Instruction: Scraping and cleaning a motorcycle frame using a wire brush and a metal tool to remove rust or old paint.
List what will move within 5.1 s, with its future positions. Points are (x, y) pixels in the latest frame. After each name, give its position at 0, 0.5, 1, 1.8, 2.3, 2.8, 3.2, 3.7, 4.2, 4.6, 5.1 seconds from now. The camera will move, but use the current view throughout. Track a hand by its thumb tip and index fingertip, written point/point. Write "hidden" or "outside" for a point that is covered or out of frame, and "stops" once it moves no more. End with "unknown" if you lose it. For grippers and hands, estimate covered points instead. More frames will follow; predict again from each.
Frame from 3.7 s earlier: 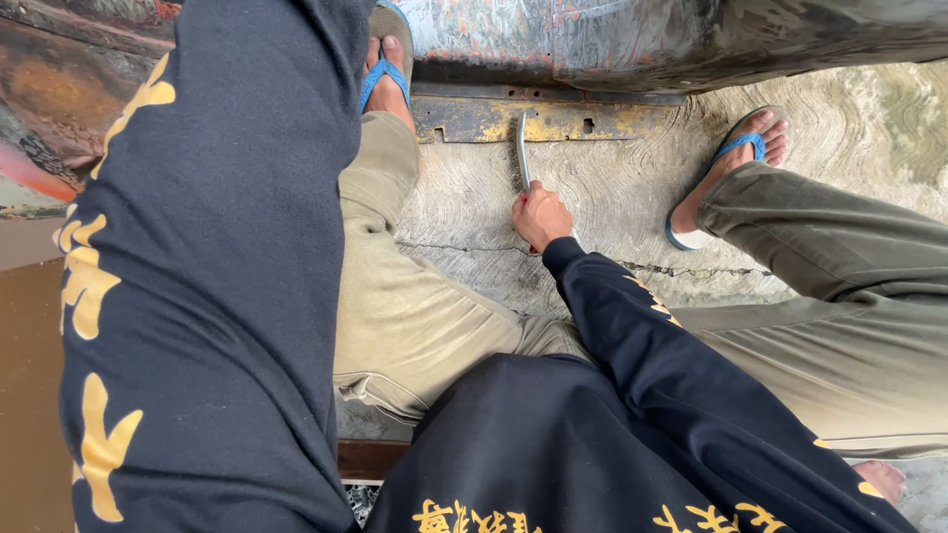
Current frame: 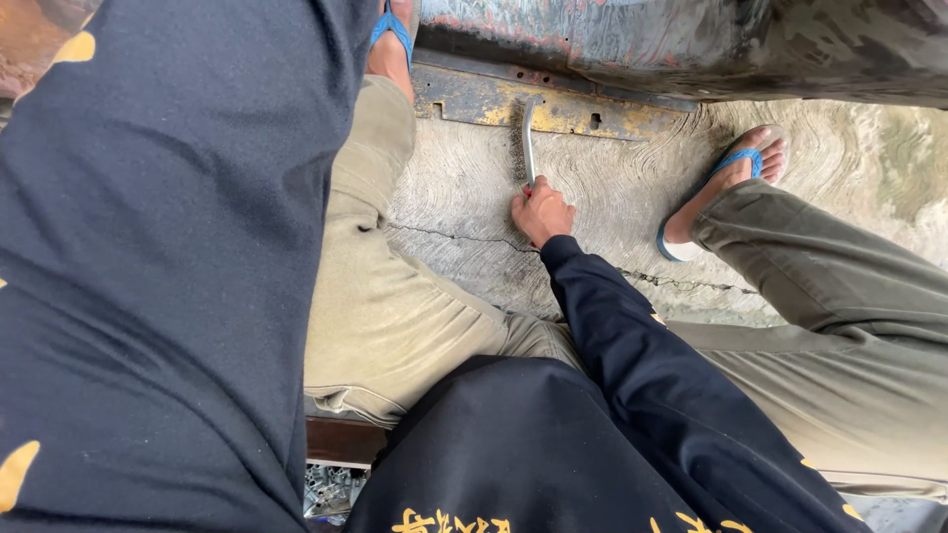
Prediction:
wire brush with red handle: (529, 170) (522, 174) (512, 165) (514, 153) (546, 145) (537, 152) (530, 151) (530, 156) (530, 162) (526, 159) (523, 153)
right hand: (517, 198)/(531, 197) (509, 201)/(524, 198) (504, 186)/(512, 184) (510, 181)/(521, 143) (544, 167)/(547, 141) (537, 173)/(542, 149) (534, 172)/(536, 146) (534, 176)/(536, 159) (532, 181)/(534, 162) stops

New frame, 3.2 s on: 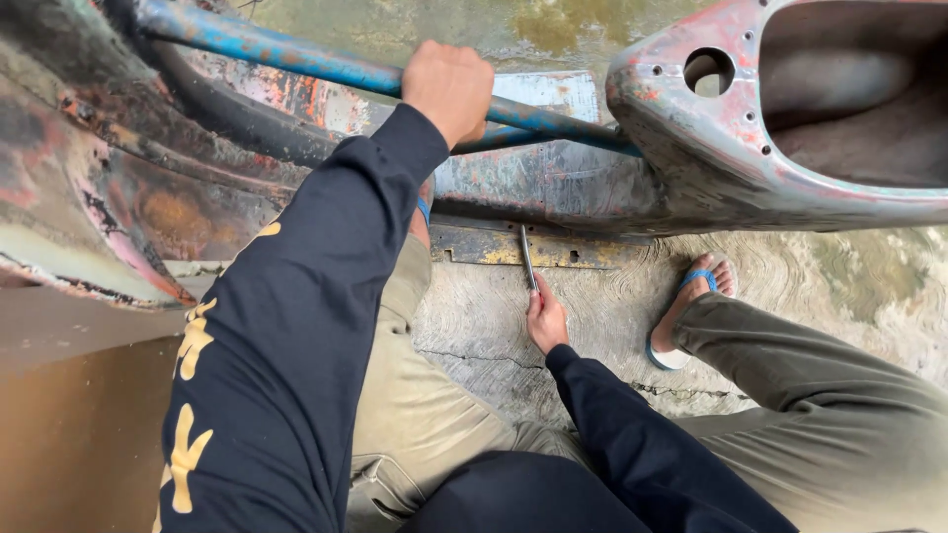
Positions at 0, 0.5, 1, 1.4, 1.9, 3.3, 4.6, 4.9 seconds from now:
wire brush with red handle: (530, 278) (531, 282) (531, 287) (528, 285) (524, 280) (528, 292) (521, 297) (522, 288)
right hand: (535, 294)/(535, 274) (535, 298)/(535, 285) (534, 301)/(534, 287) (531, 300)/(531, 290) (529, 298)/(529, 289) (532, 305)/(533, 297) (521, 312)/(526, 290) (523, 309)/(523, 286)

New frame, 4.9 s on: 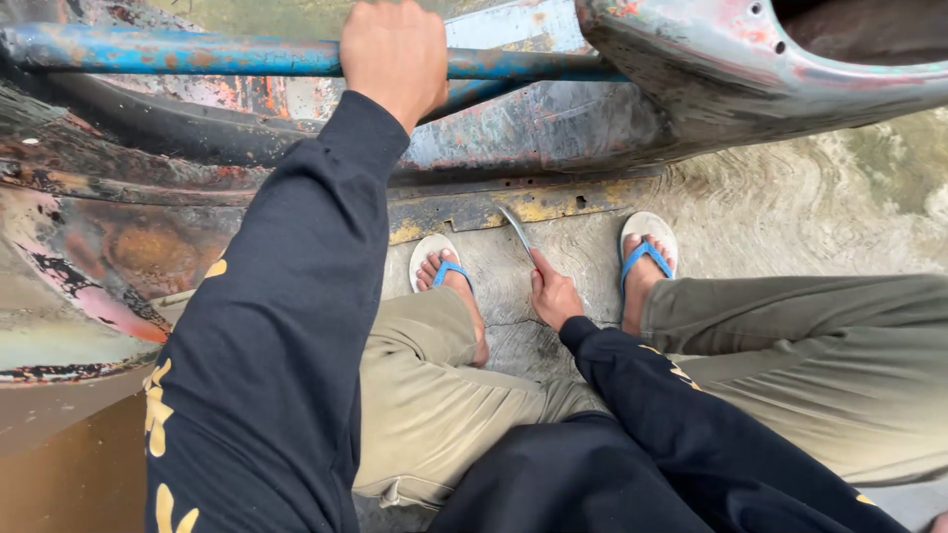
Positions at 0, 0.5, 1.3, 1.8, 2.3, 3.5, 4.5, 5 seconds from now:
wire brush with red handle: (529, 249) (527, 238) (567, 224) (792, 189) (833, 118) (846, 127) (841, 152) (824, 168)
left hand: (419, 46)/(415, 72) (420, 29)/(418, 54) (428, 31)/(417, 52) (418, 46)/(408, 69) (425, 48)/(409, 71) outside (401, 67)/(337, 46) (398, 68)/(333, 42)
right hand: (533, 271)/(530, 246) (529, 256)/(530, 237) (577, 255)/(570, 243) (765, 237)/(841, 184) (801, 153)/(889, 68) (791, 192)/(862, 97) (832, 177)/(808, 159) (782, 224)/(832, 178)

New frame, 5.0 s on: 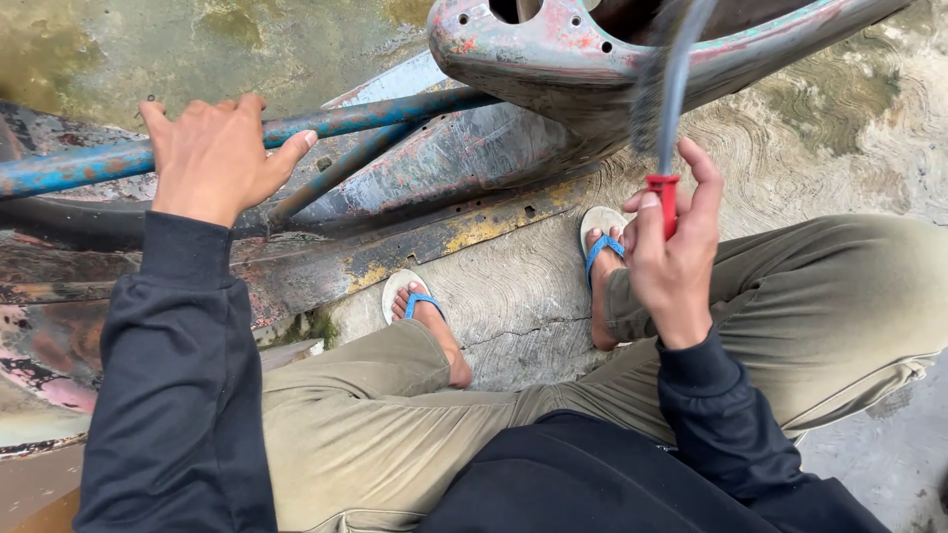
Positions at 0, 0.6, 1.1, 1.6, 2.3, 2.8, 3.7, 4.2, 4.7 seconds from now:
wire brush with red handle: (668, 141) (652, 137) (669, 176) (692, 93) (756, 40) (785, 104) (695, 109) (683, 114) (682, 118)
left hand: (307, 135)/(250, 125) (309, 141)/(246, 133) (317, 135)/(248, 144) (320, 131)/(253, 161) (325, 127)/(257, 158) (320, 132)/(257, 146) (315, 151)/(257, 153) stops
right hand: (650, 196)/(678, 147) (651, 191)/(663, 129) (668, 220)/(688, 164) (684, 126)/(702, 51) (751, 72)/outside (790, 145)/(805, 73) (711, 149)/(707, 91) (703, 160)/(698, 100) (701, 165)/(697, 104)

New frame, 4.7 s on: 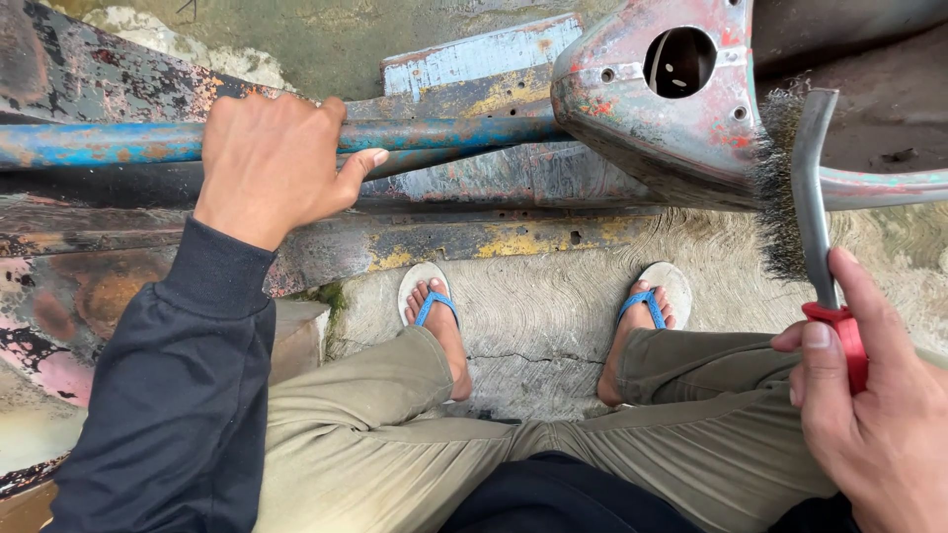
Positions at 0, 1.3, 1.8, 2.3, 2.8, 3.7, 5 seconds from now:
left hand: (376, 155)/(315, 140) (383, 133)/(322, 132) (381, 139)/(317, 133) stops
right hand: (821, 328)/(839, 253) (796, 335)/(824, 252) (789, 337)/(826, 251) (774, 337)/(822, 251) (770, 343)/(821, 252) stops

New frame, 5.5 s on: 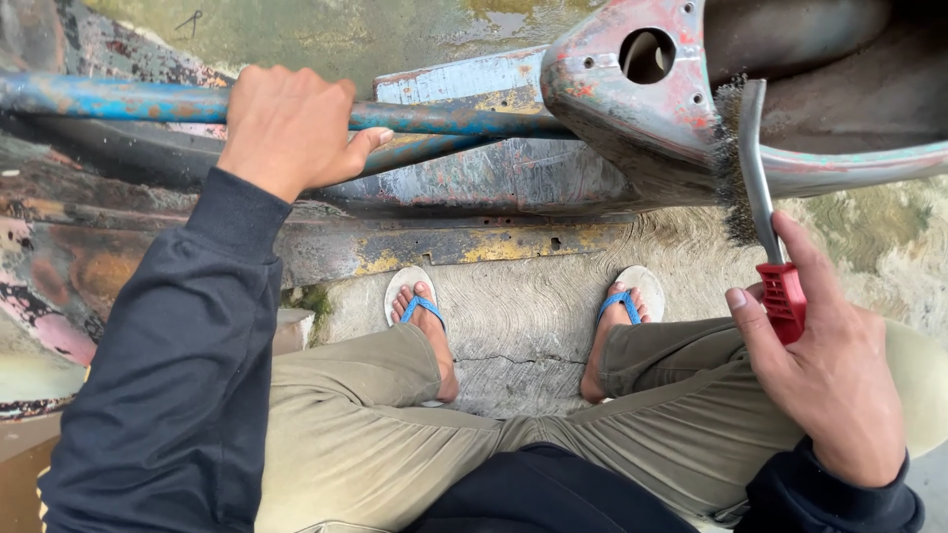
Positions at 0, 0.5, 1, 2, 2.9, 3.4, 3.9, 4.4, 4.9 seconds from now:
wire brush with red handle: (766, 231) (764, 228) (794, 263) (817, 291) (829, 276) (850, 213) (861, 254) (820, 301) (825, 302)
left hand: (385, 129)/(322, 126) (383, 132)/(321, 123) (387, 127)/(329, 116) (386, 121)/(320, 118) (384, 126)/(318, 114) (382, 126)/(309, 120) (380, 126)/(316, 116) (373, 129)/(312, 106) (383, 127)/(321, 107)
right hand: (742, 298)/(776, 215) (739, 297)/(773, 214) (794, 307)/(818, 247) (802, 322)/(846, 268) (822, 302)/(848, 254) (830, 246)/(860, 201) (840, 266)/(873, 213) (810, 320)/(848, 273) (809, 328)/(844, 280)

